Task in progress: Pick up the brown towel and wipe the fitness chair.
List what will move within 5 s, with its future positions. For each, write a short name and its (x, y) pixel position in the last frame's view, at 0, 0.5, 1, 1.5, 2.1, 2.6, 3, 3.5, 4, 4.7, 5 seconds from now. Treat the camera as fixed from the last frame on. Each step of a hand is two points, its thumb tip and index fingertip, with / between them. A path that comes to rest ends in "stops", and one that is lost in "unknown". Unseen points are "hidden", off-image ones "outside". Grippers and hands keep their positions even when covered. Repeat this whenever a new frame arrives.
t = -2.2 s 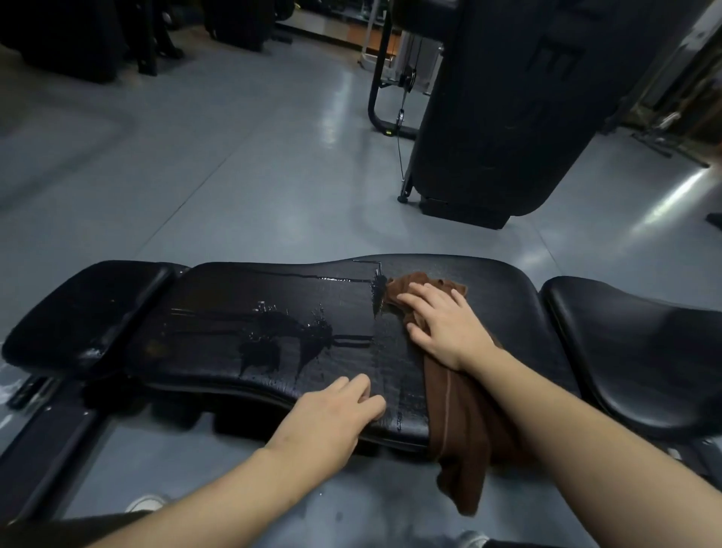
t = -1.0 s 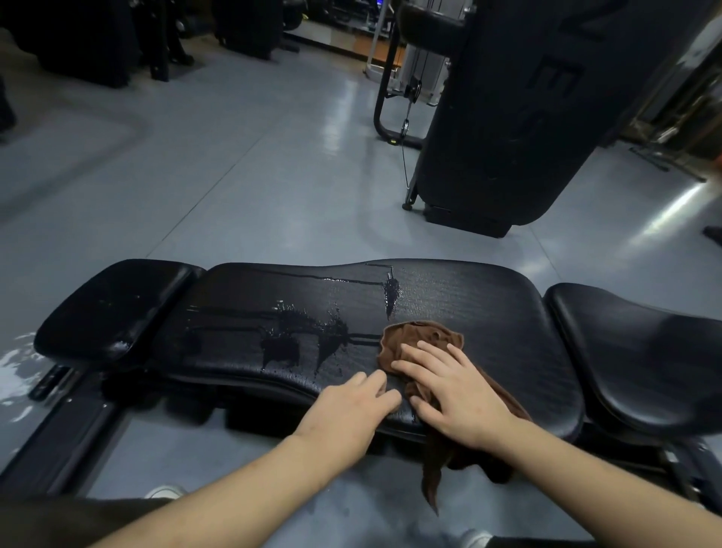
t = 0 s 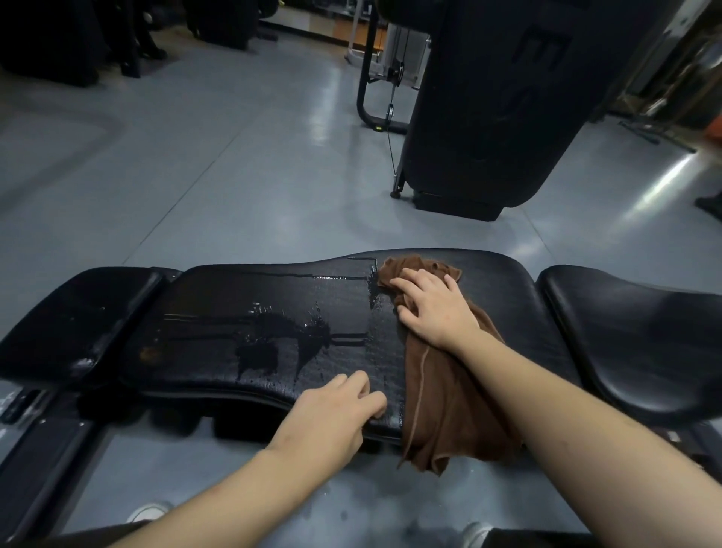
brown towel: (446, 364) (435, 385) (428, 385) (418, 363) (405, 383) (403, 384) (400, 346) (380, 361) (374, 380) (382, 348) (368, 362)
left hand: (346, 440)/(371, 423) (358, 429)/(377, 410) (358, 429)/(357, 402) (302, 404)/(303, 386) (217, 377)/(192, 366) (222, 386)/(194, 369) (222, 381)/(195, 365) stops
right hand: (400, 308)/(394, 281) (394, 365)/(381, 328) (384, 347)/(372, 314) (371, 306)/(367, 281) (361, 366)/(353, 331) (356, 347)/(344, 319) (353, 284)/(350, 266) (334, 324)/(332, 296) (327, 371)/(309, 339) (335, 285)/(331, 264) (325, 323)/(319, 299)

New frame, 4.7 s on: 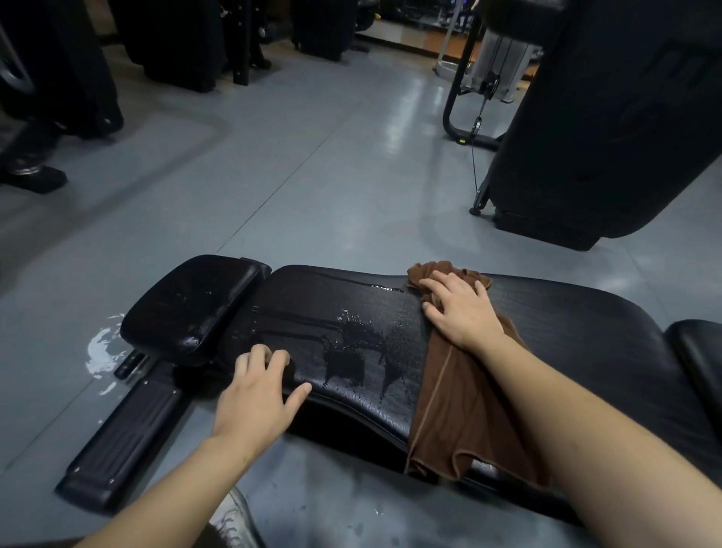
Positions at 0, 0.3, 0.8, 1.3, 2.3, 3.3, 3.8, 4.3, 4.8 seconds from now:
brown towel: (468, 379) (457, 393) (456, 429) (457, 415) (426, 410) (409, 375) (408, 399) (422, 412) (381, 365)
right hand: (425, 304)/(422, 282) (417, 344)/(408, 316) (406, 428)/(384, 388) (401, 352)/(384, 321) (383, 393)/(366, 355) (374, 304)/(378, 280) (365, 378)/(352, 342) (368, 372)/(347, 343) (340, 306)/(340, 281)

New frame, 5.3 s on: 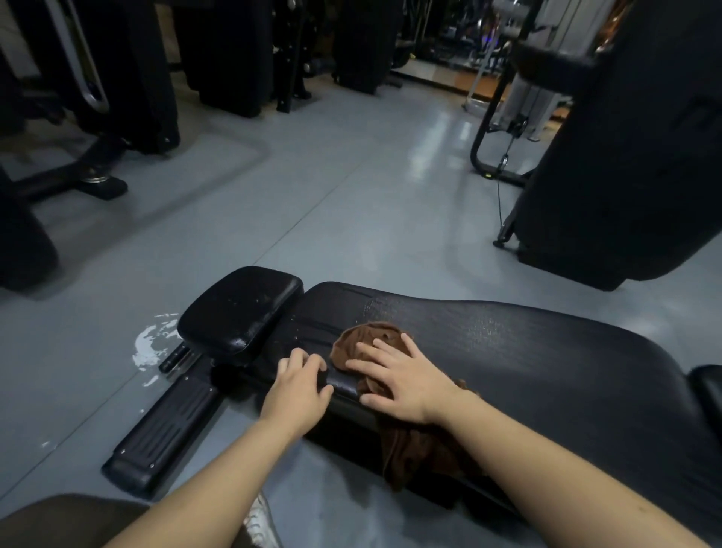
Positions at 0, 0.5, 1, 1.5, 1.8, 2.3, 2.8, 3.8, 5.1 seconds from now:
brown towel: (404, 401) (420, 406) (416, 405) (406, 399) (382, 381) (378, 375) (372, 391) (349, 373) (333, 364)
left hand: (331, 381)/(324, 367) (420, 354)/(406, 325) (425, 359)/(398, 326) (408, 348)/(396, 318) (390, 318)/(381, 293) (383, 327)/(377, 305) (371, 354)/(360, 330) (353, 325)/(346, 305) (347, 315)/(341, 296)
right hand: (363, 395)/(349, 358) (512, 391)/(504, 355) (508, 389)/(499, 359) (493, 383)/(488, 345) (453, 374)/(456, 336) stops

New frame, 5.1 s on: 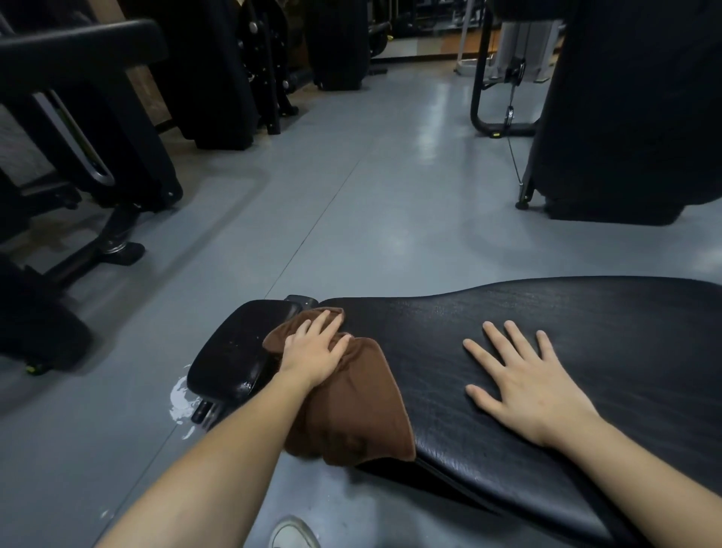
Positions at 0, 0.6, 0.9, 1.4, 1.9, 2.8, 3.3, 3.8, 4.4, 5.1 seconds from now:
brown towel: (344, 390) (353, 393) (361, 380) (363, 405) (374, 437) (343, 418) (307, 405) (338, 419) (453, 458) (421, 442)
left hand: (347, 334)/(340, 314) (373, 345)/(365, 318) (391, 309)/(383, 291) (412, 378)/(406, 345) (364, 412)/(378, 366) (268, 405)/(279, 380) (253, 399)/(264, 373) (284, 411)/(280, 378) (331, 432)/(323, 375) (312, 425)/(308, 374)
right hand: (470, 381)/(469, 337) (471, 384)/(470, 337) (469, 387)/(477, 353) (474, 385)/(470, 353) (364, 488)/(382, 385) (319, 420)/(328, 358) (277, 411)/(284, 352) (344, 412)/(333, 363) (468, 504)/(461, 408) (402, 462)/(405, 377)

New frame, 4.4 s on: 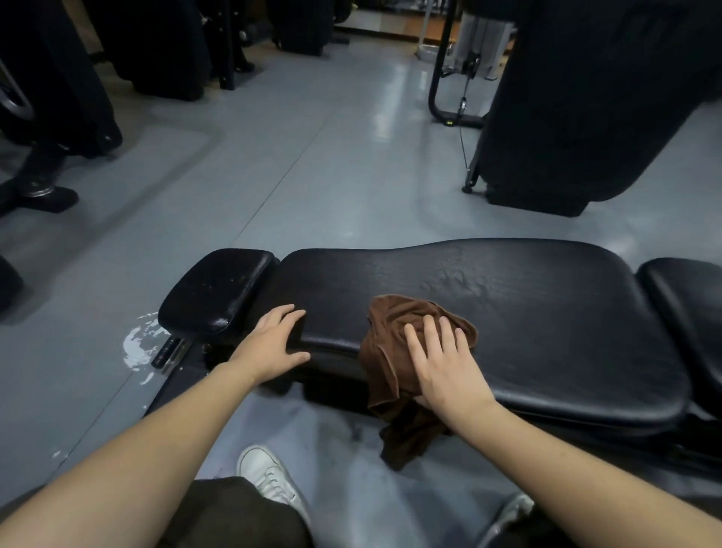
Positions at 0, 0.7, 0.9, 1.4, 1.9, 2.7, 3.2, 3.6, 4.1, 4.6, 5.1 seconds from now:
brown towel: (408, 367) (384, 357) (344, 348) (300, 340) (365, 353) (536, 397) (502, 392) (450, 384) (447, 379) (560, 403) (641, 386)
left hand: (309, 353)/(300, 308) (291, 349)/(287, 307) (279, 345)/(273, 310) (271, 340)/(266, 308) (331, 350)/(331, 311) (414, 379)/(429, 329) (415, 379)/(426, 328) (415, 377)/(416, 326) (427, 381)/(421, 328) (460, 394)/(458, 327) (462, 394)/(458, 328)
right hand: (418, 399)/(417, 330) (368, 374)/(373, 307) (325, 359)/(330, 295) (285, 355)/(286, 293) (366, 360)/(359, 309) (565, 442)/(541, 347) (495, 419)/(499, 332) (413, 379)/(432, 316) (450, 405)/(443, 329) (607, 450)/(559, 356) (688, 423)/(661, 351)

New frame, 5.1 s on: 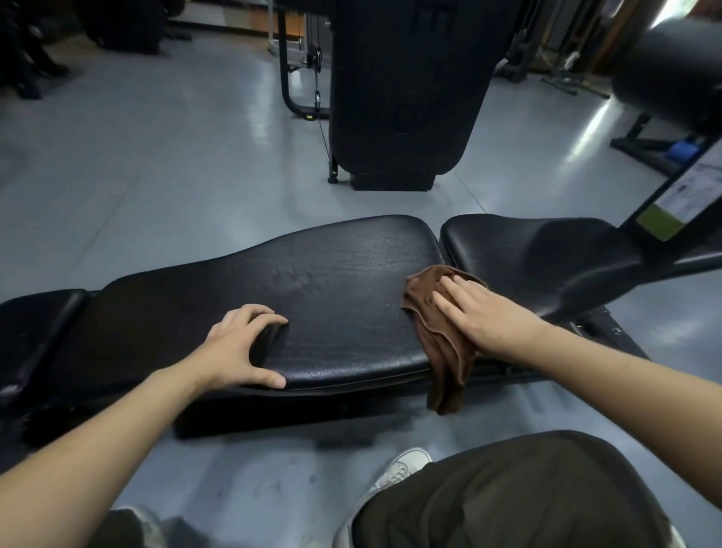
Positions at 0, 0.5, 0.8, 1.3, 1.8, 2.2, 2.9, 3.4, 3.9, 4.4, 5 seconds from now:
brown towel: (444, 328) (337, 388) (338, 368) (420, 355) (407, 347) (412, 335) (405, 315) (401, 314) (399, 313) (409, 305) (408, 307)
left hand: (284, 385)/(286, 321) (286, 386)/(285, 319) (286, 385)/(287, 321) (284, 387)/(288, 324) (286, 386)/(286, 321) (286, 386)/(286, 322) (286, 387)/(284, 316) (285, 380)/(285, 322) (274, 336)/(279, 318) (215, 309)/(216, 300) (214, 310)/(214, 300)
right hand: (478, 347)/(452, 295) (325, 399)/(310, 326) (365, 404)/(337, 327) (422, 380)/(442, 300) (391, 337)/(447, 282) (381, 292)/(436, 258) (366, 228)/(401, 211) (367, 233)/(390, 213) (368, 269)/(379, 236) (372, 229)/(399, 210) (362, 224)/(387, 215)

